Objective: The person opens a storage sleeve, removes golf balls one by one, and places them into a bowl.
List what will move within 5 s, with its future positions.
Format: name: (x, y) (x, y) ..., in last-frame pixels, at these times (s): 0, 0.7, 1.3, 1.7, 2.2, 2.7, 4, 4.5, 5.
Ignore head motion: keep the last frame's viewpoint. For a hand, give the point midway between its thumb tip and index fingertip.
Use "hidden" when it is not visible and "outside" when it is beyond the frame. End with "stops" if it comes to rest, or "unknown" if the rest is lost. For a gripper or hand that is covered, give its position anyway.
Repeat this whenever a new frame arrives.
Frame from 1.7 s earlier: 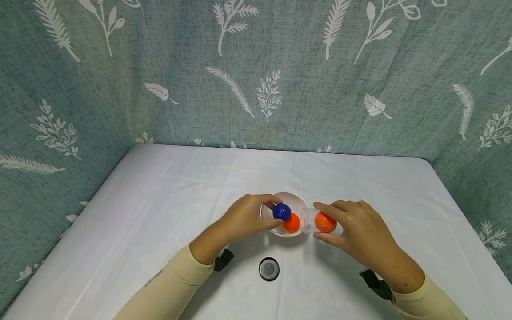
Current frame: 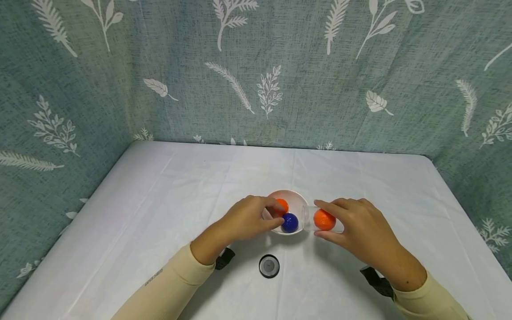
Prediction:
orange golf ball: (324, 219) (317, 220) (309, 220) (305, 220) (303, 220) (303, 220) (283, 218) (282, 224) (284, 225)
left hand: (277, 218) (294, 219) (294, 219) (296, 221) (295, 222) (294, 221) (275, 218) (274, 223) (275, 223)

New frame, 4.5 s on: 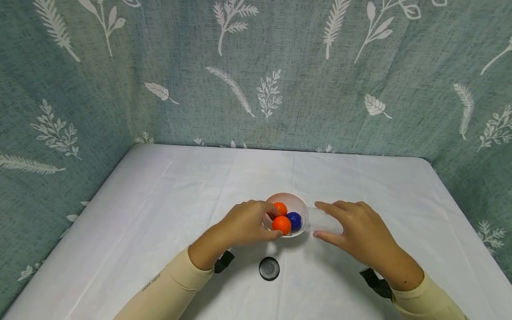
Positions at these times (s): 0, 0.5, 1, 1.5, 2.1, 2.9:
clear plastic storage sleeve: (328, 220) (327, 220) (327, 219) (328, 218) (336, 198) (335, 202)
right hand: (308, 220) (307, 219) (308, 218) (308, 216) (321, 197) (327, 193)

